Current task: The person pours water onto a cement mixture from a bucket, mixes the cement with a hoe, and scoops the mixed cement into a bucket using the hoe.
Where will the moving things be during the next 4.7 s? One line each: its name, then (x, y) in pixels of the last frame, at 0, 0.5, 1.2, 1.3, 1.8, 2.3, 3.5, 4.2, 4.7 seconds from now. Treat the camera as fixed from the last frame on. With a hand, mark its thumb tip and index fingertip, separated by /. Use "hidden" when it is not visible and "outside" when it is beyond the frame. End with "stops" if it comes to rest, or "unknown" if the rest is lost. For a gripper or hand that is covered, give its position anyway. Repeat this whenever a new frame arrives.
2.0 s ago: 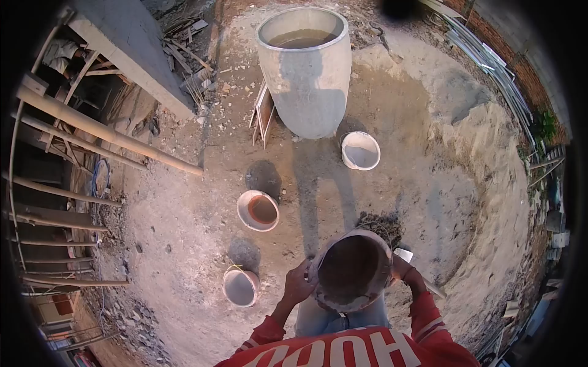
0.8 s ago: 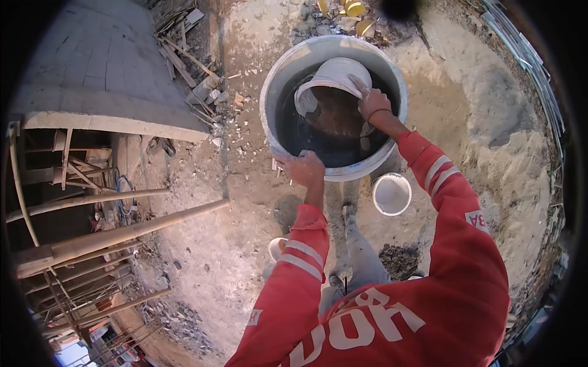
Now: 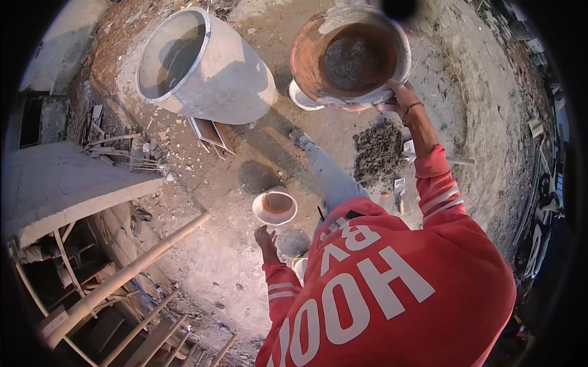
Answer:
large cement-stained bucket: (351, 59) (459, 156) (472, 141) (471, 138) (387, 175) (333, 179) stops
wooden-handled hoe: (439, 158) (439, 158) (439, 158) (439, 158) (439, 158) (439, 158) (392, 163) (397, 155) (399, 166)
left hand: (265, 223)/(260, 224) (307, 278)/(306, 276) (350, 270)/(345, 267) (352, 274)/(348, 272) (381, 217)/(374, 214) (338, 194)/(337, 193) (400, 163)/(389, 164) (405, 158)/(396, 155) (398, 197)/(392, 198)
right hand: (387, 78)/(388, 74) (463, 178)/(481, 170) (472, 165)/(488, 153) (473, 162)/(489, 150) (403, 191)/(408, 186) (449, 164)/(446, 150) (419, 189)/(420, 185) (412, 188)/(412, 184) (419, 187)/(420, 184)

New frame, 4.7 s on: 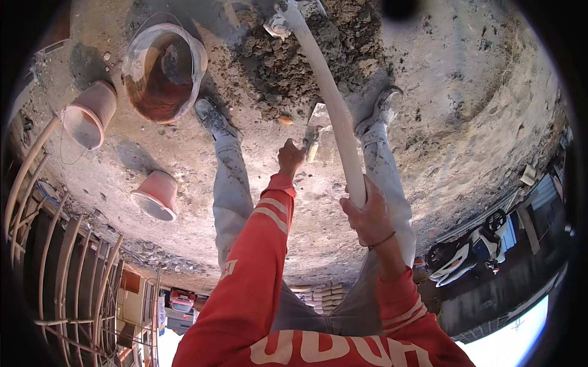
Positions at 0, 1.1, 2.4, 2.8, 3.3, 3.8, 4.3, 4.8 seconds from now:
wooden-handled hoe: (329, 92) (333, 75) (253, 71) (290, 116) (341, 8) (301, 122) (295, 61) (297, 11)
left hand: (305, 146)/(294, 140) (288, 114)/(289, 120) (260, 28)/(253, 33) (296, 84)/(278, 79) outside (327, 115)/(310, 103) (312, 24)/(297, 20) outside
right hand: (345, 197)/(355, 187) (348, 200)/(353, 193) (296, 182)/(303, 163) (316, 220)/(324, 207) (341, 126)/(354, 109) (333, 256)/(344, 236) (315, 173)/(322, 157) (319, 105)/(333, 84)

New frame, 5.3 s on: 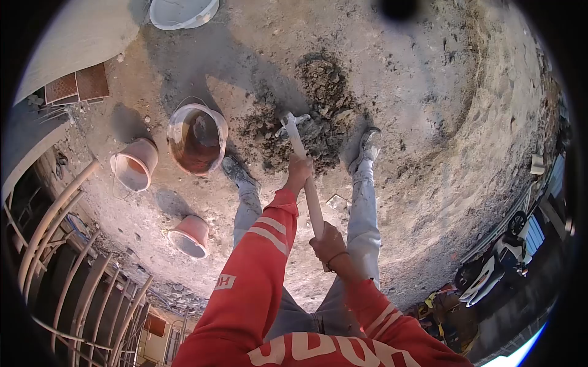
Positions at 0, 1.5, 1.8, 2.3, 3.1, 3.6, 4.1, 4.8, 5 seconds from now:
large cement-stained bucket: (198, 139) (198, 139) (198, 139) (198, 139) (198, 139) (198, 139) (195, 133) (187, 150) (187, 150)
wooden-handled hoe: (305, 172) (247, 117) (288, 177) (315, 83) (302, 207) (291, 180) (338, 142) (343, 148) (343, 148)
left hand: (311, 158)/(307, 158) (248, 96)/(244, 94) (290, 161)/(280, 158) (325, 70)/(313, 61) (299, 185)/(296, 186) (253, 175)/(265, 168) (200, 160)/(202, 162) (141, 182)/(148, 180) (132, 180)/(132, 177)
right hand: (316, 239)/(322, 232) (270, 181)/(275, 169) (306, 243)/(309, 236) (324, 160)/(329, 153) (339, 270)/(341, 262) (378, 219)/(380, 216) (358, 200)/(361, 182) (304, 215)/(303, 205) (287, 217)/(288, 209)

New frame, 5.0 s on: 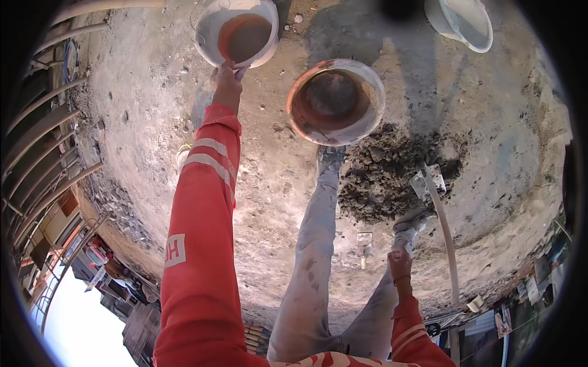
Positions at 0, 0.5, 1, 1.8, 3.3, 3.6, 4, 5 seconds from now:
small orange bucket with wire handle: (237, 32) (257, 109) (381, 237) (381, 232) (207, 119) stops
wooden-handled hoe: (442, 218) (442, 218) (442, 218) (442, 218) (412, 210) (389, 200) (416, 220) (464, 187)
left hand: (232, 60)/(232, 56) (261, 212)/(247, 187) (368, 268)/(365, 260) (380, 261)/(372, 256) (391, 208)/(380, 196) (404, 199)/(394, 194) (434, 232)/(430, 221) (475, 196)/(477, 190)
right hand: (390, 254)/(394, 248) (415, 258)/(418, 239) (402, 263)/(405, 257) (402, 256)/(403, 253) (391, 287)/(402, 277) (402, 268)/(408, 254) (401, 285)/(410, 274) (449, 243)/(451, 237)

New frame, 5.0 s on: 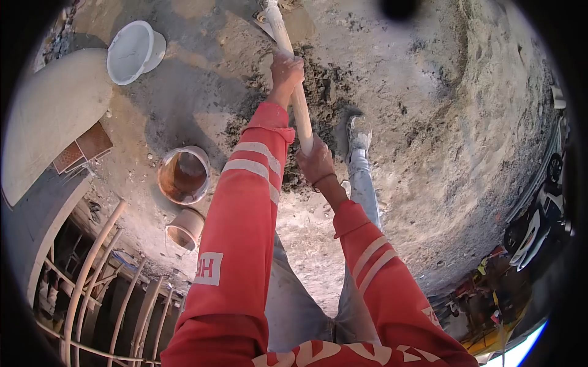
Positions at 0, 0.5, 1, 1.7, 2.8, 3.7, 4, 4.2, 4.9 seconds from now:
wooden-handled hoe: (292, 73) (288, 167) (286, 183) (263, 183) (256, 163) (281, 197) (298, 204) (303, 221) (224, 148)
left hand: (297, 65)/(288, 61) (295, 155)/(289, 153) (264, 169)/(263, 172) (260, 172)/(256, 174) (252, 155)/(246, 155) (282, 179)/(280, 180) (277, 189)/(277, 191) (284, 208)/(284, 211) (210, 131)/(208, 133)
right hand: (299, 155)/(309, 141) (286, 237)/(296, 228) (362, 223)/(359, 205) (310, 244)/(312, 233) (295, 234)/(298, 222) (302, 260)/(308, 247) (375, 245)/(370, 226) (394, 237)/(388, 224) (250, 215)/(251, 203)

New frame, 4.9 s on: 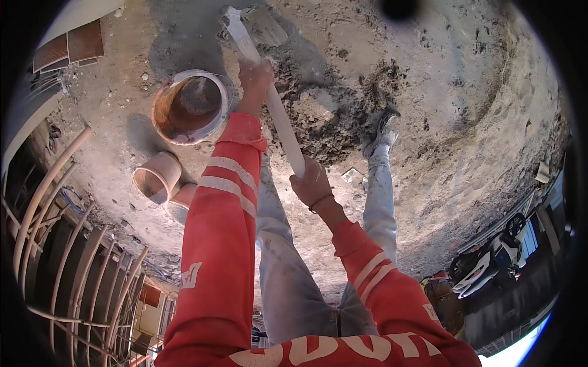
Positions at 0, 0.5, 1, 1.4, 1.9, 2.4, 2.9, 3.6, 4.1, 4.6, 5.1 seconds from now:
wooden-handled hoe: (268, 89) (304, 169) (365, 194) (347, 137) (414, 110) (332, 164) (353, 181) (310, 145) (264, 185) (353, 159) (324, 155)
left hand: (267, 63)/(260, 64) (302, 150)/(299, 152) (344, 178)/(345, 182) (346, 101)/(341, 101) (416, 98)/(412, 89) (340, 149)/(332, 146) (324, 162)/(323, 167) (282, 118)/(280, 124) (235, 168)/(234, 172) (325, 154)/(325, 159) (303, 124)/(301, 127)
right hand: (297, 178)/(302, 163) (344, 233)/(349, 216) (446, 205)/(443, 194) (357, 223)/(356, 218) (389, 180)/(389, 183) (325, 239)/(326, 241) (432, 201)/(427, 191) (386, 184)/(384, 172) (340, 201)/(335, 188) (445, 143)/(437, 135) (389, 217)/(389, 202)

